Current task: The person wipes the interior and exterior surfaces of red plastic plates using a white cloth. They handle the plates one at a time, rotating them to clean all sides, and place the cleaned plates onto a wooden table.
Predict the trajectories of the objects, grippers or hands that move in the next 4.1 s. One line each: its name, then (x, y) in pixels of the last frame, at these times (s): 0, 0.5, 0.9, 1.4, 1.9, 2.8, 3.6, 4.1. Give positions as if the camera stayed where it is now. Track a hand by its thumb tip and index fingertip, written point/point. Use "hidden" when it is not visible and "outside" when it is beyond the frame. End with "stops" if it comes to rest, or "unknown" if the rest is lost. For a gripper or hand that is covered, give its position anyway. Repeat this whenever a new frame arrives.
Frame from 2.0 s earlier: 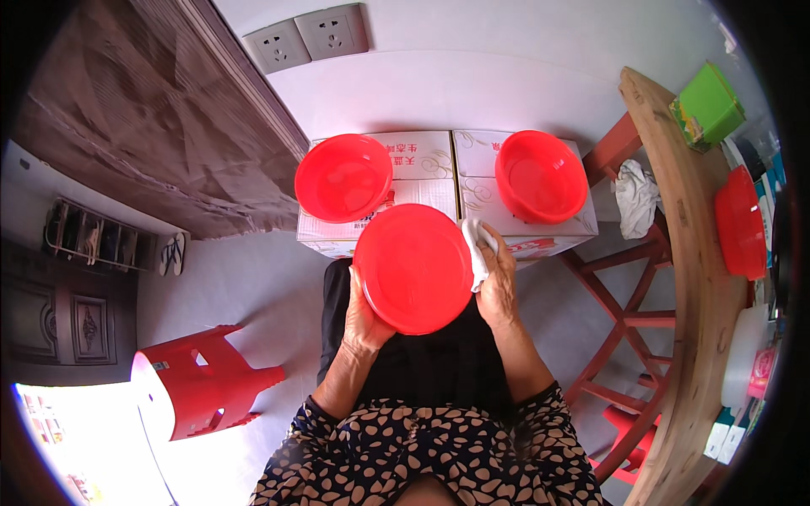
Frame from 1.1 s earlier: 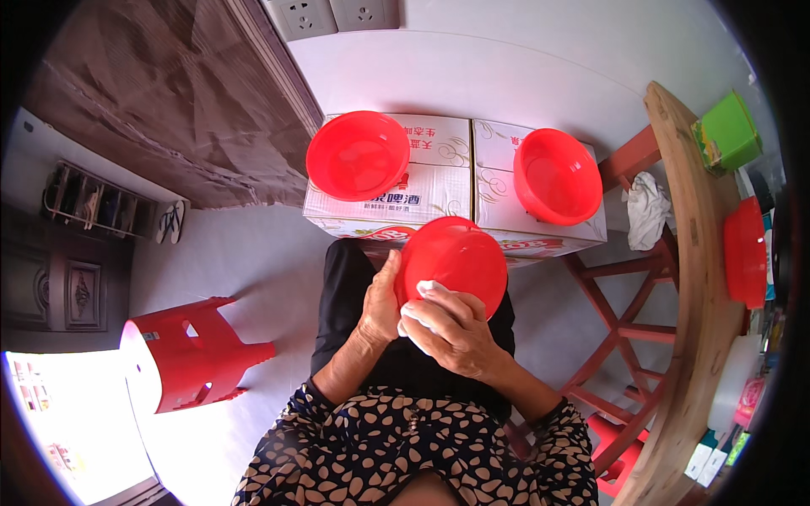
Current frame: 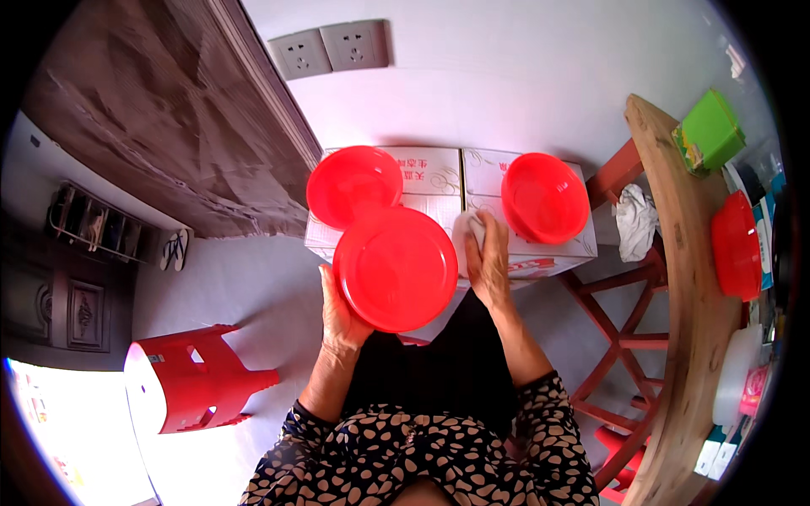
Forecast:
red plastic bowl: (395, 269) (405, 281) (421, 316) (353, 190) stops
white cloth: (466, 235) (450, 204) stops
left hand: (321, 267)/(363, 249) (333, 275)/(368, 261) (348, 299)/(364, 279) (300, 207)/(304, 201) (311, 193)/(311, 192) (305, 191)/(297, 186) (500, 200)/(487, 205) (500, 197)/(490, 204)
right hand: (466, 238)/(479, 215) (472, 271)/(454, 276) (496, 306)/(483, 305) (418, 220)/(404, 210) (407, 212)/(391, 201) (435, 236)/(425, 210) (571, 213)/(578, 215) (574, 213)/(581, 217)

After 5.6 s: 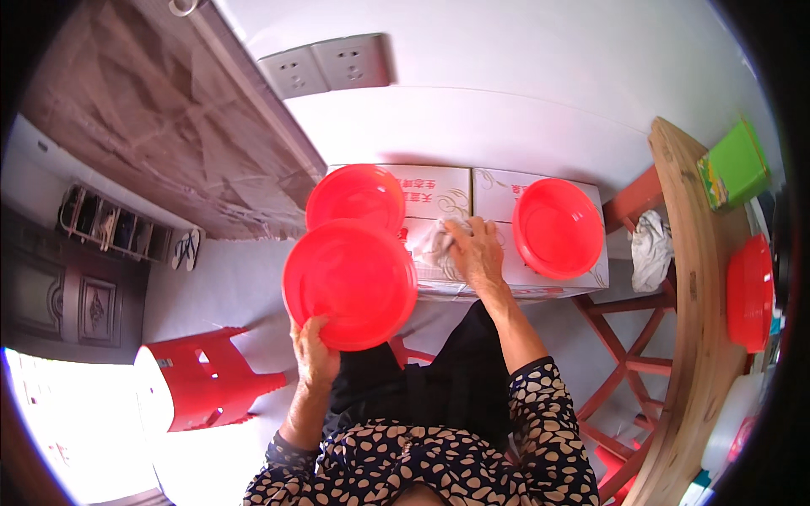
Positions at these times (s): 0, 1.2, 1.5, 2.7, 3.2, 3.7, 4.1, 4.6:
red plastic bowl: (349, 283) (429, 291) (431, 294) (430, 297) (436, 295) (436, 297) (421, 290) (433, 301)
white cloth: (443, 245) (462, 264) (423, 316) (412, 300) (388, 298) (381, 311) (376, 332) (380, 310)
left hand: (322, 318)/(316, 298) (395, 316)/(390, 282) (394, 319)/(389, 286) (381, 309)/(395, 291) (367, 309)/(393, 291) (355, 308)/(393, 290) (340, 300)/(384, 290) (355, 307)/(391, 291)
right hand: (459, 248)/(452, 223) (460, 282)/(456, 264) (439, 326)/(426, 303) (406, 333)/(400, 320) (404, 300)/(391, 274) (391, 311)/(389, 285) (387, 336)/(375, 315) (388, 307)/(387, 282)

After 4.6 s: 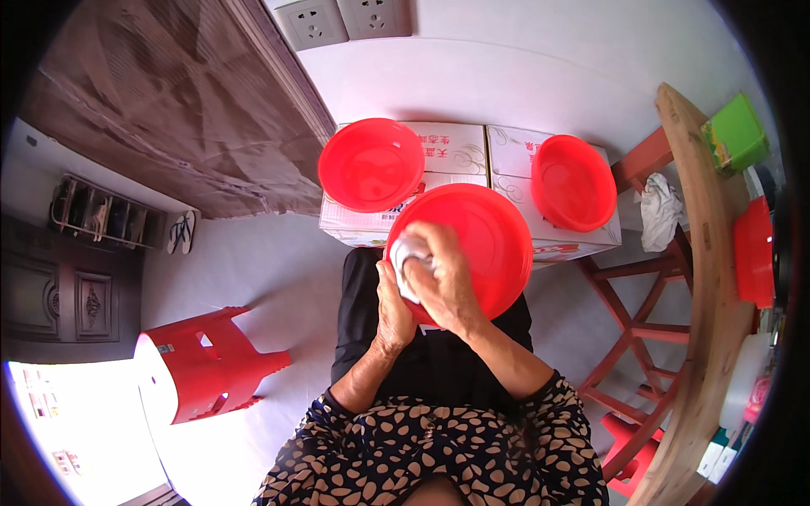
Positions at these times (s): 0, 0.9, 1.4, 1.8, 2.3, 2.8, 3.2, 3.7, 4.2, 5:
red plastic bowl: (458, 254) (439, 249) (433, 247) (433, 243) (437, 247) (435, 243) (440, 248) (430, 249) (416, 240) (444, 270)
white cloth: (408, 262) (472, 245) (448, 264) (426, 269) (465, 229) (418, 308) (468, 223) (415, 298) (409, 296) (417, 217)
left hand: (377, 263)/(411, 247) (366, 251)/(383, 224) (372, 235)/(375, 208) (406, 277)/(390, 248) (410, 275)/(397, 244) (404, 277)/(392, 246) (416, 275)/(397, 243) (389, 271)/(383, 244) (395, 282)/(374, 249) (405, 276)/(393, 240)
right hand: (414, 259)/(414, 232) (464, 287)/(465, 277) (435, 302)/(431, 285) (415, 307)/(408, 285) (463, 258)/(459, 238) (416, 307)/(408, 287) (466, 257)/(462, 235) (420, 316)/(417, 294) (409, 313)/(404, 294) (427, 250)/(420, 241)

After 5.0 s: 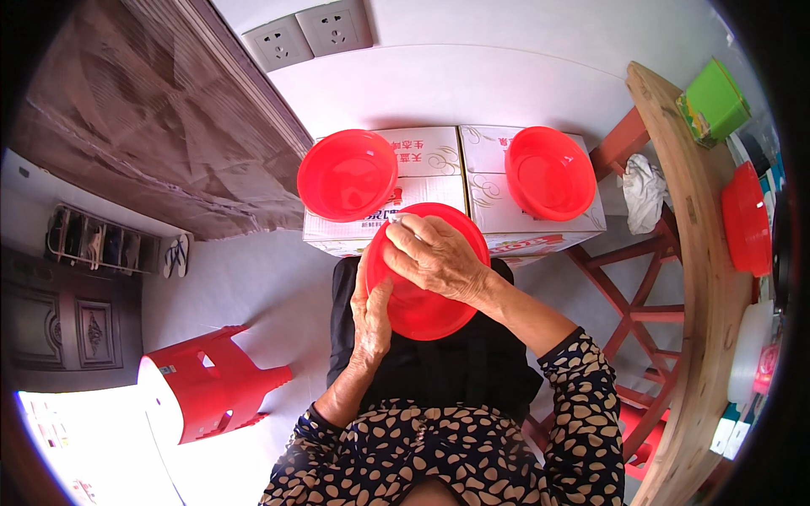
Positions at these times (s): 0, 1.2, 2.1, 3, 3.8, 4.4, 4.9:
red plastic bowl: (425, 271) (427, 263) (426, 265) (429, 259) (435, 254) (439, 261) (418, 258)
white cloth: (394, 221) (406, 249) (414, 199) (430, 189) (399, 241) (413, 221) (392, 313)
left hand: (387, 280)/(374, 246) (378, 269)/(374, 244) (376, 268)/(380, 245) (383, 265)/(379, 236) (382, 263)/(384, 239) (361, 271)/(387, 246) (327, 279)/(370, 264)
right hand: (407, 253)/(399, 244) (416, 261)/(415, 237) (418, 225)/(418, 221) (417, 217)/(423, 217) (406, 254)/(408, 219) (413, 213)/(422, 204) (389, 308)/(383, 292)

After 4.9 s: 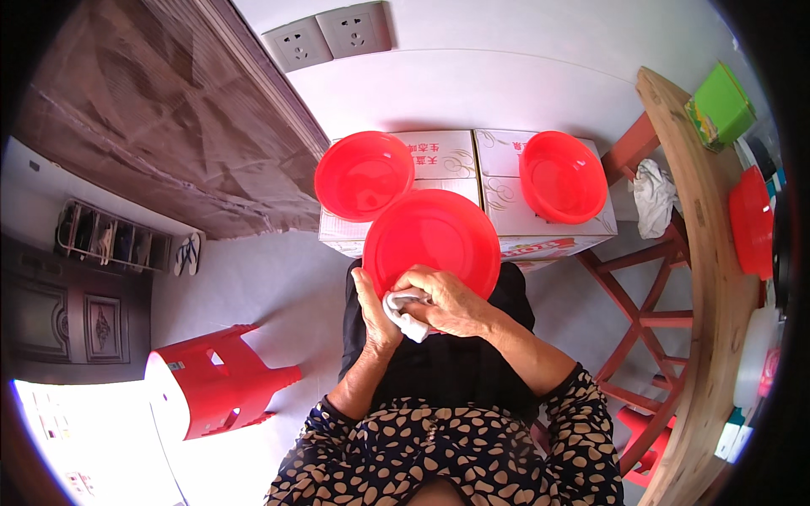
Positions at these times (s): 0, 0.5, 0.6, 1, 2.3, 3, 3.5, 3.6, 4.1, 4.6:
red plastic bowl: (432, 259) (436, 257) (430, 255) (439, 260) (427, 249) (430, 235) (427, 249) (429, 252) (428, 248) (432, 256)
white cloth: (405, 312) (391, 259) (390, 275) (393, 266) (396, 249) (419, 280) (432, 287) (450, 259) (425, 291) (446, 241)
left hand: (341, 278)/(384, 264) (358, 271)/(385, 249) (352, 268)/(383, 249) (357, 272)/(388, 253) (371, 262)/(390, 246) (406, 287)/(382, 242) (387, 281)/(390, 253) (389, 279)/(393, 252) (397, 280)/(394, 252) (395, 282)/(398, 254)
right hand: (403, 307)/(397, 292) (400, 251)/(391, 228) (396, 278)/(385, 262) (389, 259)/(392, 242) (398, 289)/(388, 266) (422, 295)/(420, 283) (440, 304)/(434, 287) (453, 287)/(451, 274) (434, 303)/(428, 290) (459, 253)/(457, 239)

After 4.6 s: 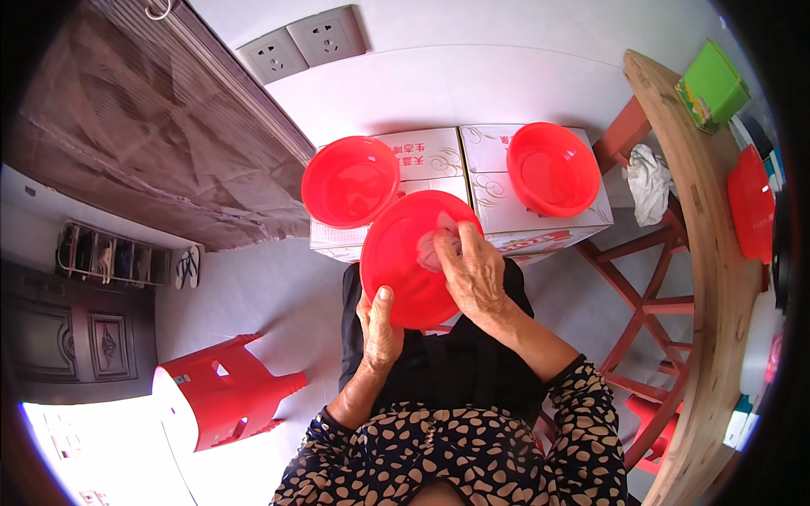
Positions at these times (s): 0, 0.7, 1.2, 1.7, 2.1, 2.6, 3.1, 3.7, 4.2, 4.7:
red plastic bowl: (421, 259) (412, 254) (408, 253) (425, 267) (420, 263) (437, 263) (424, 262) (420, 258) stops
white cloth: (435, 243) (418, 231) (383, 286) (425, 218) (426, 203) (446, 210) (368, 265) (365, 247) (366, 267) (374, 238)
left hand: (385, 288)/(388, 258) (383, 285)/(380, 256) (369, 286)/(375, 265) (385, 281)/(384, 251) (385, 285)/(374, 250) (400, 283)/(385, 249) (348, 281)/(380, 256) (344, 278)/(373, 252) (339, 273)/(367, 245) (343, 279)/(372, 250)
right hand: (449, 254)/(446, 240) (423, 264)/(417, 228) (399, 317)/(382, 300) (433, 246)/(426, 232) (430, 229)/(430, 220) (446, 237)/(442, 213) (395, 292)/(357, 271) (384, 269)/(359, 242) (380, 285)/(357, 265) (386, 266)/(365, 227)

